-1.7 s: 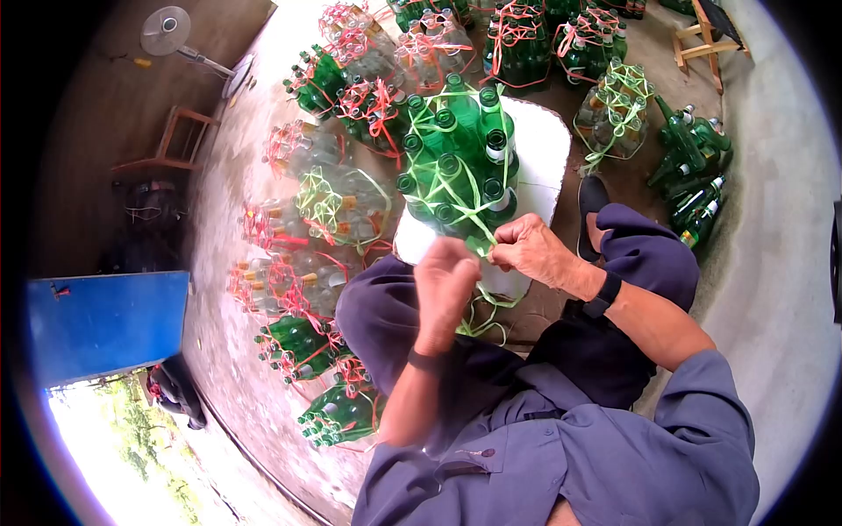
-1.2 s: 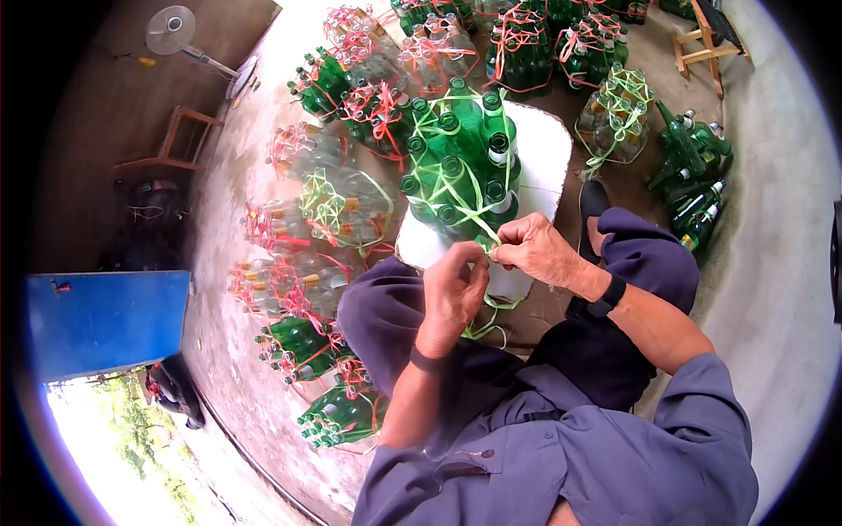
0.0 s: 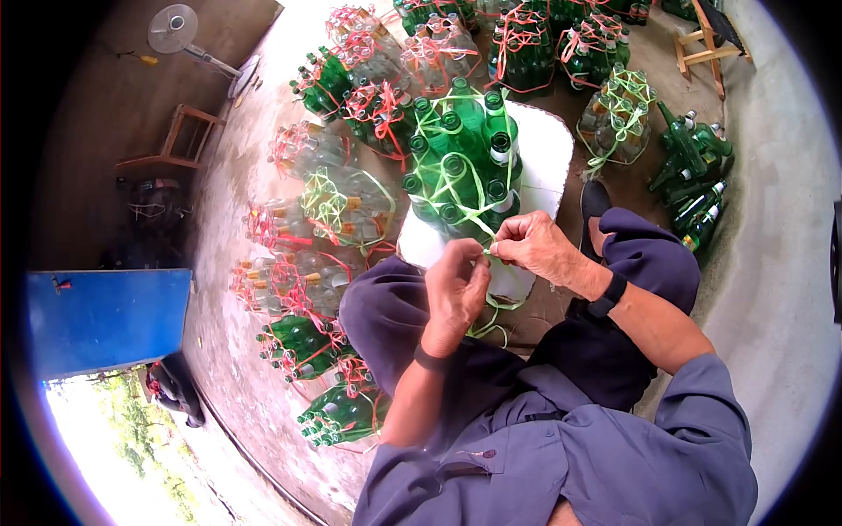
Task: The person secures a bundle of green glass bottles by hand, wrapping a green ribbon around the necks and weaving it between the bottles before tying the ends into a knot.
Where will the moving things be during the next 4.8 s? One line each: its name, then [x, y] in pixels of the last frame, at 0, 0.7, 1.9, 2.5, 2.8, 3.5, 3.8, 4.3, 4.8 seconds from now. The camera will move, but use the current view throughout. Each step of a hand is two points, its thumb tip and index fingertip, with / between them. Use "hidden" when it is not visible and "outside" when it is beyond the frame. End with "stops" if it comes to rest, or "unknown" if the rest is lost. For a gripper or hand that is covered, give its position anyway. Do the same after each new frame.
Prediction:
left hand: [482, 255]/[477, 248] [487, 257]/[484, 252] [482, 253]/[479, 246] [484, 254]/[484, 250] [487, 253]/[483, 247] [483, 256]/[485, 253] [482, 254]/[479, 251] [483, 260]/[487, 258] [481, 255]/[476, 231]

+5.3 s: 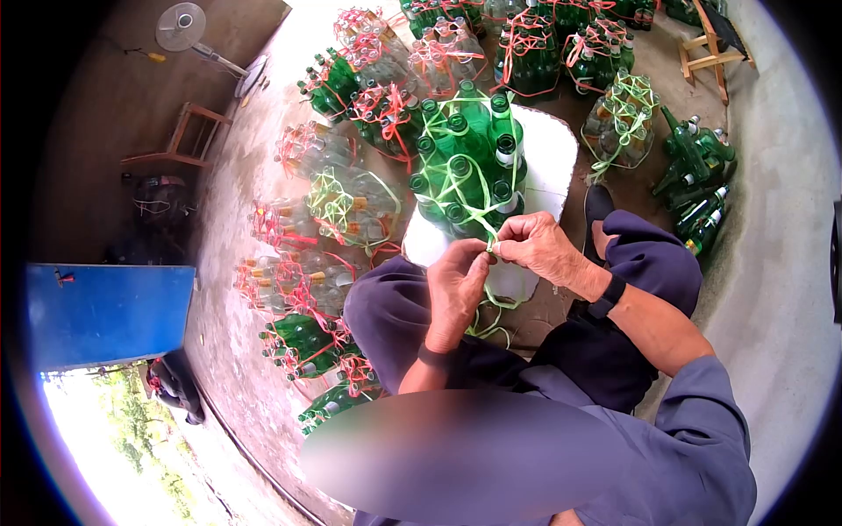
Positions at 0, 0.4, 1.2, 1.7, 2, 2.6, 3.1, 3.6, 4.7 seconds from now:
left hand: [486, 253]/[485, 243] [487, 253]/[483, 244] [486, 261]/[481, 255] [491, 263]/[485, 255] [490, 258]/[485, 255] [488, 256]/[485, 254] [483, 257]/[482, 251] [492, 263]/[491, 259] [486, 255]/[483, 251]

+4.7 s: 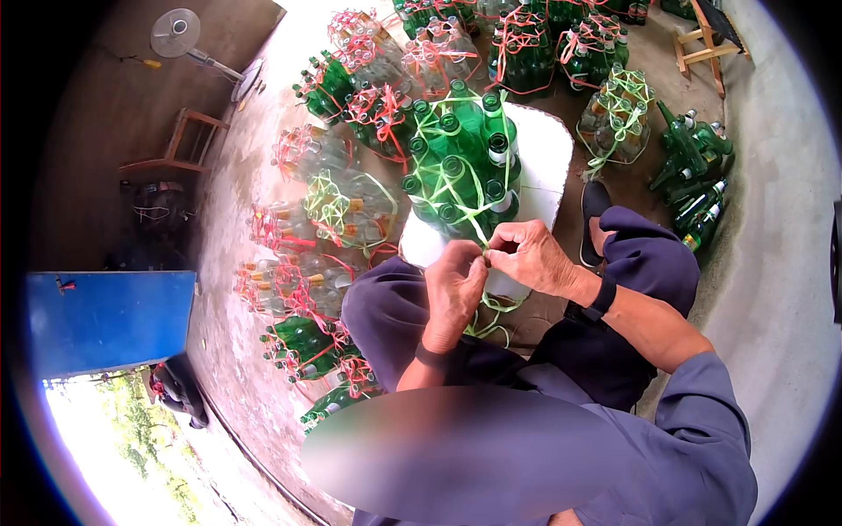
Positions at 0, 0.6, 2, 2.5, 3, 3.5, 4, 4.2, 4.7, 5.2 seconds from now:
left hand: [480, 254]/[478, 250] [481, 261]/[479, 258] [483, 253]/[479, 250] [484, 254]/[484, 243] [476, 247]/[472, 224] [479, 250]/[477, 242] stops
right hand: [494, 250]/[498, 250] [485, 256]/[493, 256] [488, 238]/[491, 249] [490, 233]/[492, 243] [490, 233]/[488, 243] [486, 236]/[488, 249] [488, 236]/[491, 249] [487, 236]/[492, 251] [490, 244]/[495, 254] [488, 243]/[493, 255]

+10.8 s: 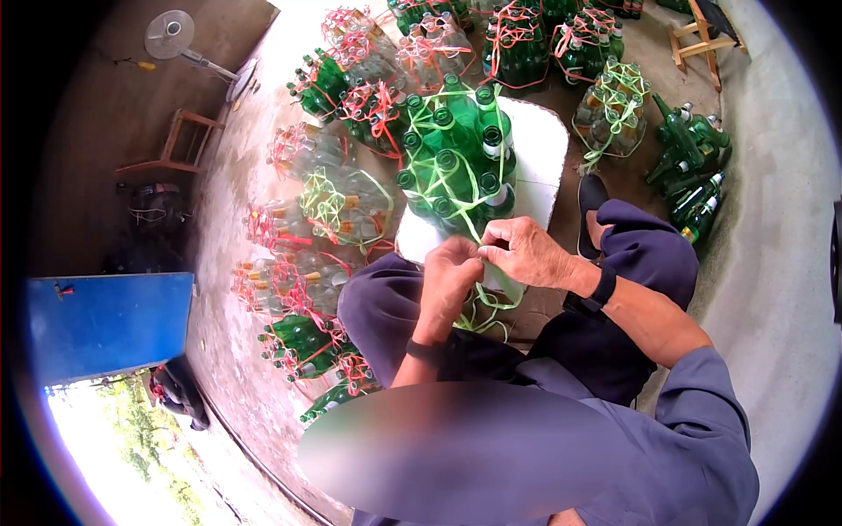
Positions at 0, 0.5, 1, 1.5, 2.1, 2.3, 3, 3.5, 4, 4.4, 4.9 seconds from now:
left hand: [479, 262]/[480, 258] [465, 247]/[462, 247] [471, 244]/[471, 238] [481, 252]/[482, 248] [475, 247]/[475, 247] [471, 244]/[472, 243] [479, 251]/[483, 243] [472, 244]/[475, 240] [478, 258]/[483, 257] [470, 252]/[470, 245] [477, 258]/[478, 255]

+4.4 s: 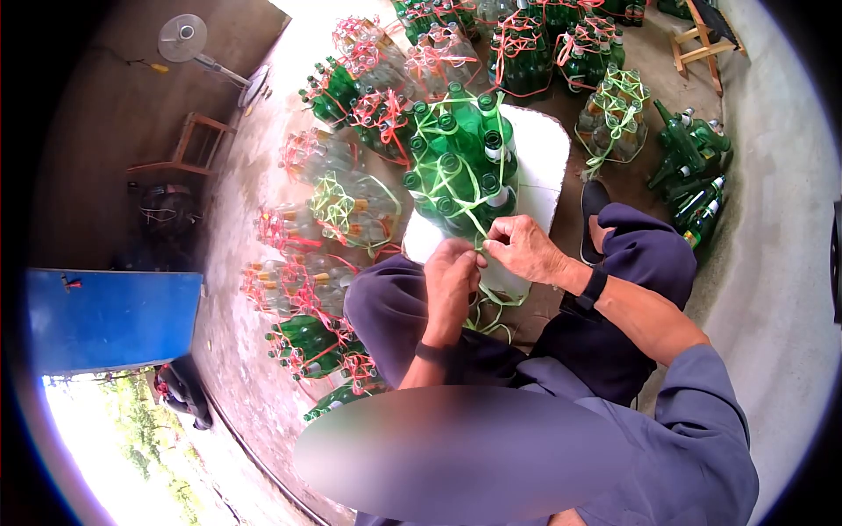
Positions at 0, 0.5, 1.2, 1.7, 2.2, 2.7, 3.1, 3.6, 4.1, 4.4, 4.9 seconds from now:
left hand: [471, 249]/[472, 243] [478, 256]/[480, 253] [472, 249]/[471, 245] [473, 249]/[476, 246] [472, 254]/[478, 251] [479, 256]/[480, 256] [470, 248]/[473, 246] [477, 256]/[479, 256] [468, 251]/[467, 241] [469, 253]/[472, 247] [463, 261]/[464, 262]

